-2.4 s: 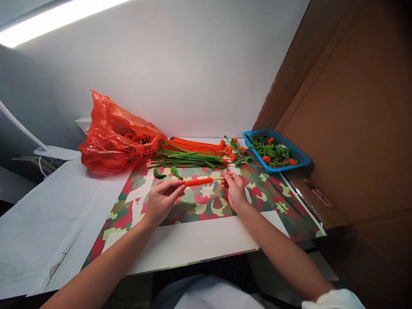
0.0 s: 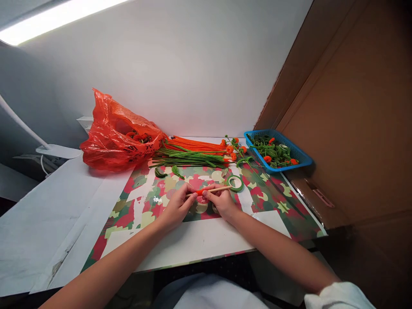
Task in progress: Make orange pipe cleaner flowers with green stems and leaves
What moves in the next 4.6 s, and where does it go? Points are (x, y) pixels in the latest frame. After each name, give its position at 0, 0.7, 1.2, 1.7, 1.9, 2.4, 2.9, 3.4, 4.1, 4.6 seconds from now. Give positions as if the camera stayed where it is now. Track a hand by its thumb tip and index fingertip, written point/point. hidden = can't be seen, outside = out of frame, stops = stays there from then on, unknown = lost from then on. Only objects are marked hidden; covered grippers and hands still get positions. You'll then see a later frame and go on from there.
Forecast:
coiled orange pipe cleaner: (200, 193) (199, 193) (199, 196) (202, 190) (202, 184) (203, 182) (202, 183) (204, 184) (201, 197) (201, 200)
thin wooden stick: (211, 191) (211, 191) (213, 195) (214, 188) (214, 183) (210, 180) (209, 181) (211, 183) (208, 197) (208, 200)
left hand: (200, 193)/(196, 197) (201, 195)/(199, 198) (199, 194)/(193, 205) (201, 196)/(200, 194) (195, 193)/(196, 185) (191, 189)/(192, 187) (190, 190)/(191, 186) (193, 191)/(193, 189) (197, 197)/(197, 197) (198, 200)/(191, 211)
right hand: (203, 191)/(204, 190) (201, 194)/(201, 193) (198, 199)/(198, 198) (204, 192)/(204, 189) (213, 181)/(212, 182) (227, 168)/(221, 173) (229, 169)/(226, 174) (215, 178)/(215, 181) (204, 197)/(205, 203) (205, 203)/(203, 207)

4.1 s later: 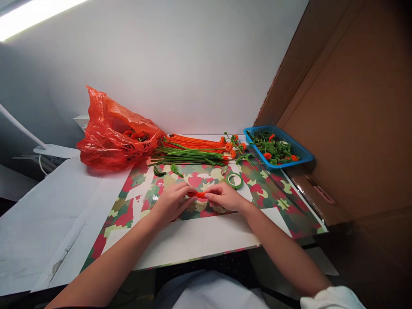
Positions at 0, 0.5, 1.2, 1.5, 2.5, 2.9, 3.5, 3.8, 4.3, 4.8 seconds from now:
coiled orange pipe cleaner: (200, 195) (201, 198) (200, 197) (199, 197) (200, 195) (199, 194) (198, 195) (195, 194) (178, 187) (175, 177)
thin wooden stick: (207, 196) (207, 198) hidden hidden (208, 194) (208, 191) (208, 191) (207, 191) (210, 180) (199, 182)
left hand: (195, 196)/(196, 196) (197, 198)/(190, 210) (198, 200)/(194, 202) (197, 199)/(194, 206) (196, 197)/(194, 202) (196, 196)/(190, 207) (204, 197)/(200, 198) (202, 194)/(198, 200) (181, 188)/(177, 195) (180, 186)/(177, 194)
right hand: (203, 195)/(204, 201) (204, 202)/(202, 205) (204, 196)/(208, 206) (202, 198)/(206, 205) (206, 189)/(214, 198) (209, 182)/(216, 194) (208, 185)/(215, 195) (206, 188)/(213, 197) (232, 172)/(234, 180) (215, 176)/(217, 177)

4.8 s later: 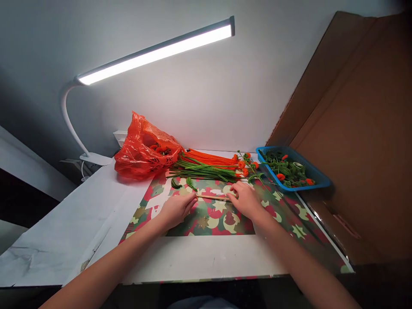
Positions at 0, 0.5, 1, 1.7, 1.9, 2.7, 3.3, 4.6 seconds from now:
coiled orange pipe cleaner: (192, 190) (190, 180) (188, 171) (189, 148) (191, 151) (192, 153) (193, 153) (204, 158)
green pipe cleaner: hidden hidden (219, 135) (217, 192) (217, 192) (217, 195) (219, 195) (217, 167)
left hand: (196, 199)/(191, 206) (197, 205)/(193, 211) (188, 165)/(189, 176) (185, 143)/(187, 146) (187, 146)/(190, 147) (188, 147)/(192, 149) (189, 147)/(194, 149) (198, 149)/(205, 150)
right hand: (228, 193)/(230, 194) (210, 163)/(208, 165) (217, 138)/(214, 135) (207, 177)/(209, 181) (208, 180)/(210, 184) (208, 182)/(210, 186) (209, 180)/(210, 184) (224, 166)/(219, 166)

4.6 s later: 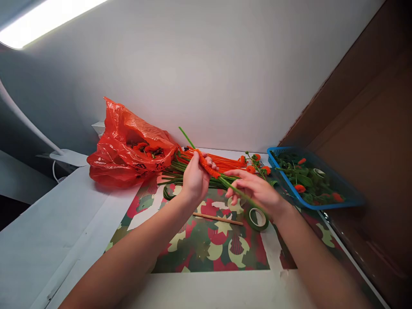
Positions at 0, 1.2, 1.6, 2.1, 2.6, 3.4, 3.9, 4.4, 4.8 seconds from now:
coiled orange pipe cleaner: (205, 166) (228, 182) (219, 179) (225, 179) (227, 181) (226, 180) (225, 175) (231, 171) (231, 169)
green pipe cleaner: (223, 180) (245, 174) (238, 177) (243, 174) (240, 171) (239, 172) (237, 173) (242, 170) (244, 170)
left hand: (198, 152)/(207, 156) (229, 168)/(220, 158) (230, 171)/(229, 171) (237, 184)/(236, 180) (233, 178)/(234, 174) (233, 178)/(231, 174) (233, 176)/(230, 168) (228, 173)/(230, 168) (232, 173)/(229, 165)
right hand: (233, 181)/(226, 178) (247, 163)/(247, 167) (238, 169)/(239, 174) (246, 166)/(247, 165) (252, 172)/(242, 167) (253, 173)/(241, 170) (245, 174)/(236, 170) (249, 170)/(243, 172) (246, 170)/(242, 171)

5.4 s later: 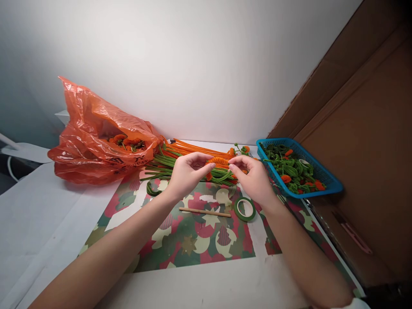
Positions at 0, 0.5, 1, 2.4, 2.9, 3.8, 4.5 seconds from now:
coiled orange pipe cleaner: (218, 161) (219, 161) (218, 163) (221, 186) (222, 184) (221, 180) (231, 174)
green pipe cleaner: (230, 162) (231, 161) (235, 159) (225, 171) (229, 169) (230, 167) (238, 159)
left hand: (216, 164)/(213, 160) (218, 165)/(214, 160) (214, 160)/(210, 169) (227, 175)/(220, 186) (228, 180)/(222, 190) (228, 174)/(222, 184) (230, 191)/(225, 176)
right hand: (231, 165)/(228, 165) (228, 165)/(228, 163) (231, 161)/(235, 156) (228, 158)/(225, 167) (242, 149)/(238, 158) (229, 162)/(227, 164) (236, 154)/(237, 159)

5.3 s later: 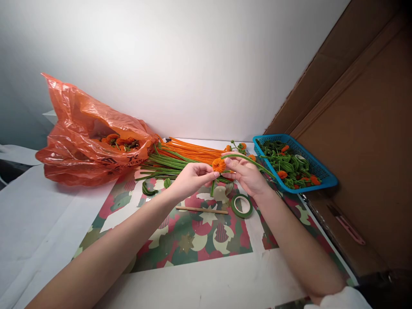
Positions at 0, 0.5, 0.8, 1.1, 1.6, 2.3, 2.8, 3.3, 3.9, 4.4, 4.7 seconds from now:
coiled orange pipe cleaner: (218, 166) (224, 171) (222, 172) (218, 174) (217, 184) (215, 173) (213, 176) (214, 178) (213, 167) (210, 164) (211, 164)
green pipe cleaner: (229, 154) (234, 158) (233, 158) (228, 162) (225, 164) (216, 156) (214, 157) (209, 157) (208, 150) (204, 149) (204, 149)
left hand: (222, 175)/(214, 180) (225, 183)/(213, 187) (225, 185)/(215, 187) (225, 176)/(222, 177) (225, 185)/(217, 188) (217, 170)/(213, 175) (215, 173)/(210, 179) (217, 174)/(209, 183) (213, 162)/(208, 165) (209, 157)/(207, 161) (209, 158)/(205, 162)
right hand: (225, 160)/(224, 158) (225, 155)/(226, 160) (226, 156)/(224, 160) (218, 163)/(217, 167) (212, 169)/(214, 175) (214, 167)/(212, 172) (213, 172)/(212, 177) (213, 173)/(213, 175) (216, 172)/(219, 185) (215, 169)/(215, 173) (217, 169)/(216, 173)

